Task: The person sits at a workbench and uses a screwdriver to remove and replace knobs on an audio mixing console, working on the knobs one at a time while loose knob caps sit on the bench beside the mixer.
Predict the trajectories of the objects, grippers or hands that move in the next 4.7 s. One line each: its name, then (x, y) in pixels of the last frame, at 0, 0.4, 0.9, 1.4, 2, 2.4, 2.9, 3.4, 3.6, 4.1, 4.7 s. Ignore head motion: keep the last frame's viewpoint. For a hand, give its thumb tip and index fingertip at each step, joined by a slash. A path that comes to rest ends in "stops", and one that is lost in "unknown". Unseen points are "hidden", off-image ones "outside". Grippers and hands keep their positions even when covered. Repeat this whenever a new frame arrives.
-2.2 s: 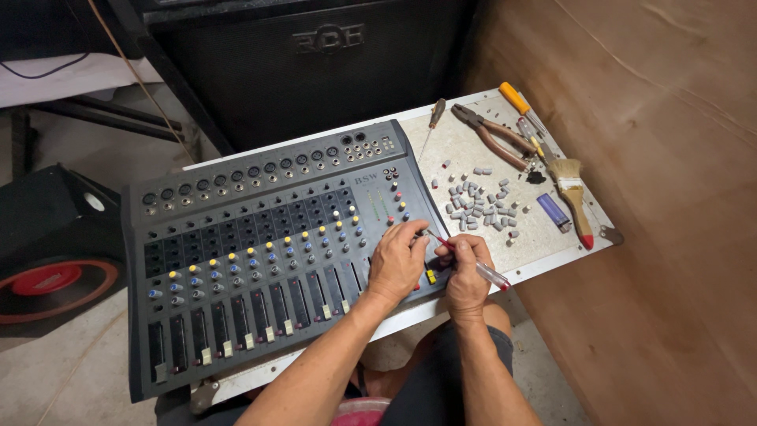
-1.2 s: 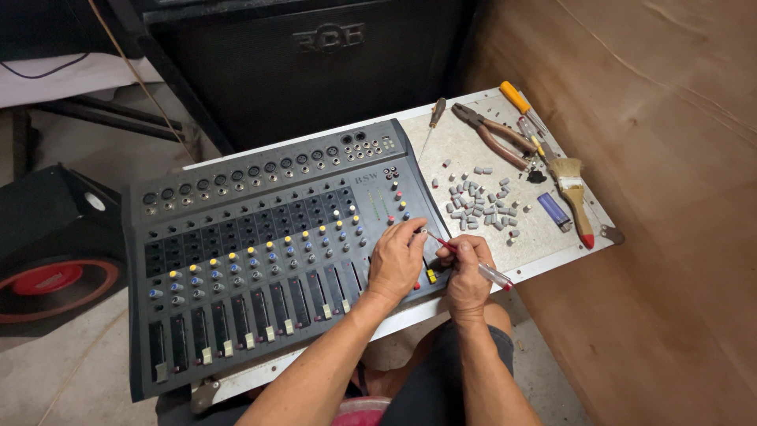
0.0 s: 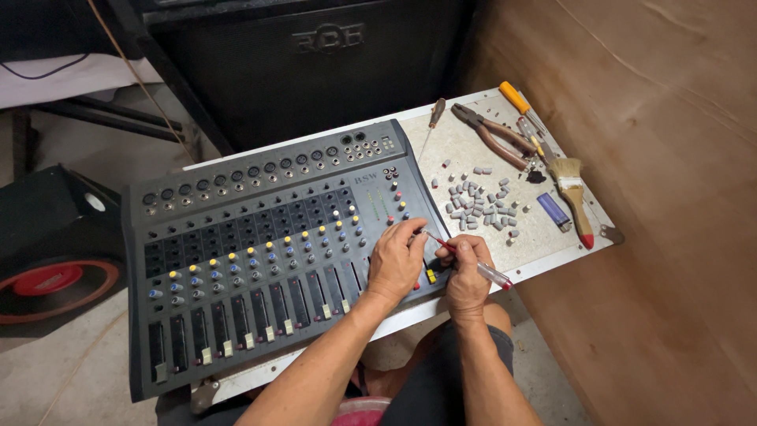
clear-handled screwdriver with red cap: (472, 260) (473, 256) (476, 248) (403, 251) (396, 270) stops
gray knob cap with white top: (422, 231) (425, 228) (405, 236) (324, 230) hidden hidden hidden hidden hidden hidden (327, 217)
left hand: (423, 236)/(421, 223) (426, 233)/(422, 225) (403, 241)/(402, 231) (323, 235)/(321, 227) (323, 226)/(324, 217) (325, 225)/(325, 217) (327, 223)/(325, 213) (328, 223)/(329, 215) (326, 221)/(328, 215) stops
right hand: (464, 242)/(453, 242) (466, 238)/(454, 239) (460, 227)/(455, 227) (386, 236)/(385, 234) (377, 251)/(379, 249) stops

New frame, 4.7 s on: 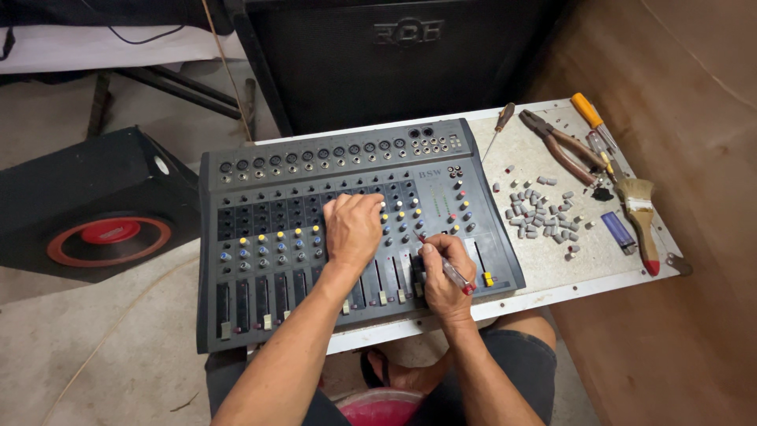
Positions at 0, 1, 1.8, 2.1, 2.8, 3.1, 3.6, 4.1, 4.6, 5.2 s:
left hand: (379, 205)/(380, 201) (380, 205)/(382, 200) (383, 206)/(386, 203) (383, 206)/(382, 204) (399, 201)/(400, 200) (386, 205)/(388, 200) stops

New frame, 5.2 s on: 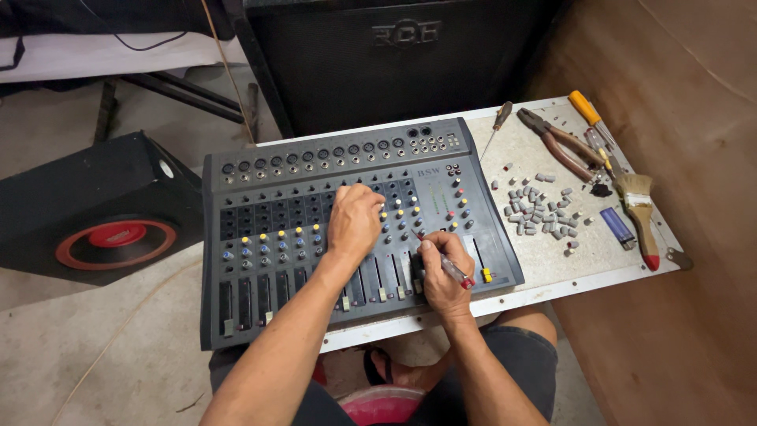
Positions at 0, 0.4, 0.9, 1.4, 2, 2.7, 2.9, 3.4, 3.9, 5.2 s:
clear-handled screwdriver with red cap: (445, 260) (445, 259) (443, 259) (485, 261) (493, 264) (481, 263) (479, 264) (468, 268) (476, 266) (580, 279)
left hand: (380, 204)/(383, 201) (381, 205)/(382, 201) (409, 241)/(406, 223) (423, 251)/(414, 228) (466, 275)/(462, 255) (457, 271)/(457, 260) (459, 268)/(456, 263) (450, 267)/(452, 260) (457, 266)/(457, 260) (479, 287)/(473, 274)
right hand: (427, 241)/(427, 242) (427, 241)/(427, 241) (426, 238)/(426, 239) (472, 238)/(474, 235) (478, 243)/(483, 240) (469, 247)/(472, 243) (467, 249)/(469, 244) (460, 254)/(463, 247) (467, 248)/(471, 244) (577, 253)/(598, 247)

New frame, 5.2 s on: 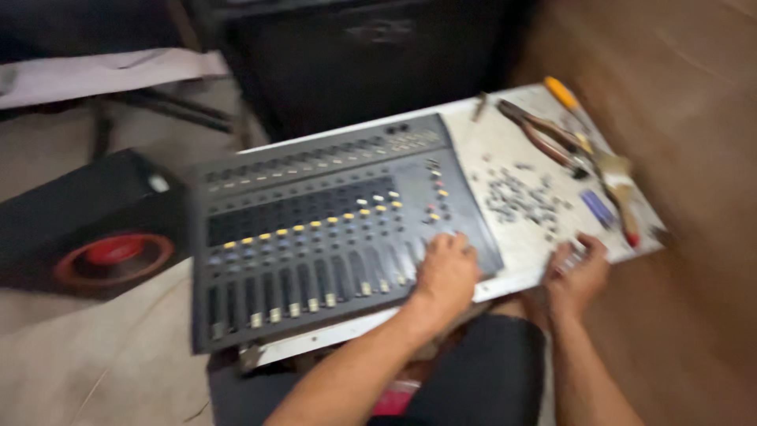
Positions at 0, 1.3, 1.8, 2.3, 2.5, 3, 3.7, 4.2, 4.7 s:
clear-handled screwdriver with red cap: (572, 259) (563, 246) (520, 249) (476, 255) (464, 257) (437, 261) (426, 262) (427, 265) (440, 280)
small gray knob cap: hidden hidden hidden (446, 243) (432, 246) (410, 253) (406, 251) (403, 255) (397, 255)
left hand: (474, 273)/(467, 261) (478, 276)/(469, 263) (477, 273)/(472, 264) (437, 253)/(444, 236) (427, 255)/(431, 239) (407, 258)/(409, 240) (402, 261)/(400, 243) (401, 263)/(402, 246) (394, 259)/(397, 244)
right hand: (568, 235)/(588, 227) (554, 229)/(560, 224) (511, 236)/(514, 230) (454, 243)/(466, 241) (443, 246)/(452, 241) (419, 250)/(425, 246) (415, 252)/(416, 248) (416, 252)/(416, 250) (421, 260)/(419, 251)

